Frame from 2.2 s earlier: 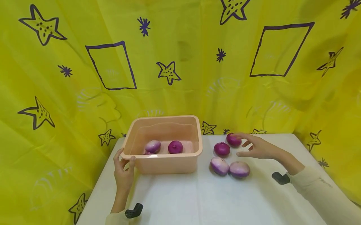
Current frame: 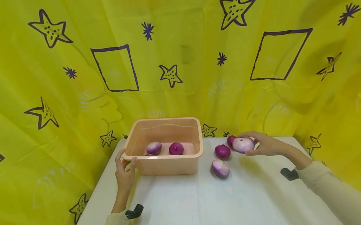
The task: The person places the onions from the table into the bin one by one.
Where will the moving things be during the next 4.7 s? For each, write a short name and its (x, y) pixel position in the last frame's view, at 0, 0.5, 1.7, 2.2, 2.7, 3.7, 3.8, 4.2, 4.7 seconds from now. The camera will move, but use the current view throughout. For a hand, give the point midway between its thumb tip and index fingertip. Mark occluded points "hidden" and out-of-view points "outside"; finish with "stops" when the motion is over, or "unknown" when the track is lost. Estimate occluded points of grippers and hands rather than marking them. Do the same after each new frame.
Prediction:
pale purple onion: (243, 145) (241, 124) (223, 115) (203, 113) (180, 117) (167, 123) (167, 133) (164, 145) (164, 145)
right hand: (244, 146) (242, 126) (224, 117) (203, 115) (180, 119) (166, 124) (166, 124) (168, 123) (177, 119)

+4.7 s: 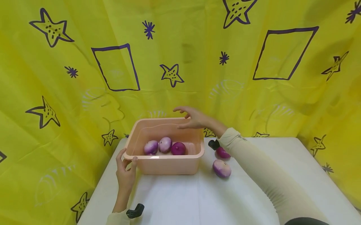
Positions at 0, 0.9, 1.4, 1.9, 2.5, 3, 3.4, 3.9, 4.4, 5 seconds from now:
dark purple onion: (236, 142) (236, 142) (236, 142) (236, 142) (236, 142) (236, 142) (238, 141) (240, 128) (240, 118) (226, 115)
right hand: (178, 119) (219, 121) (228, 128) (236, 139) (237, 143) (237, 143) (237, 142) (241, 130) (241, 121) (226, 118)

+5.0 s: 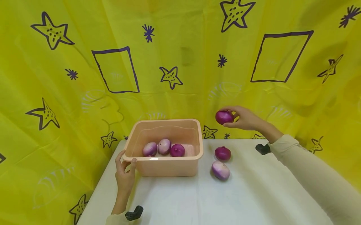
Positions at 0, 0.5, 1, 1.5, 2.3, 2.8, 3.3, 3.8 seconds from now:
dark purple onion: (225, 117) (198, 116) (176, 120) (169, 125) (181, 150) stops
right hand: (225, 119) (198, 118) (176, 122) (168, 127) (170, 126) (190, 121) (211, 122) (217, 130)

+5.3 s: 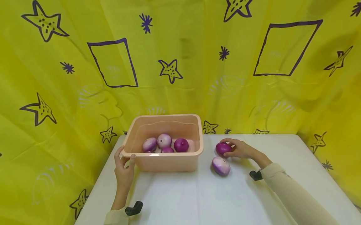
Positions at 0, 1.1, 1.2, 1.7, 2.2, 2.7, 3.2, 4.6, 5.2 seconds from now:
dark purple onion: (223, 149) (232, 131) (232, 127) (233, 118) (226, 115) (198, 116) (173, 121) (164, 128) (157, 149)
right hand: (225, 150) (234, 132) (234, 129) (235, 120) (228, 117) (199, 117) (174, 123) (164, 130) (166, 126)

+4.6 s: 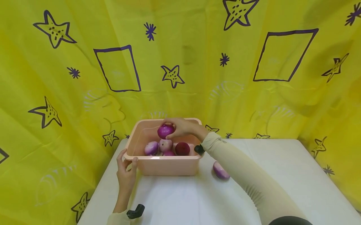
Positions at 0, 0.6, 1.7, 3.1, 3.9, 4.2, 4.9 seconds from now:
dark purple onion: (166, 131) (159, 152) stops
pale purple onion: (221, 171) (221, 171) (221, 171) (222, 169) (226, 153) (228, 140) (222, 125)
right hand: (166, 133) (168, 129) (217, 137) (224, 170) (228, 154) (229, 142) (223, 127)

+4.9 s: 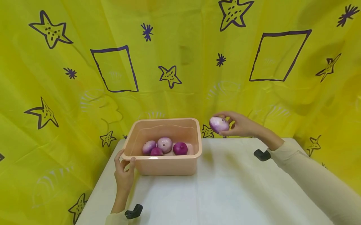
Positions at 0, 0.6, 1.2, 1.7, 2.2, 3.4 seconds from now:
pale purple onion: (219, 124) (188, 121) (167, 123) (164, 128) (176, 151) (176, 151)
right hand: (220, 127) (188, 123) (167, 125) (164, 129) (164, 127) (234, 129)

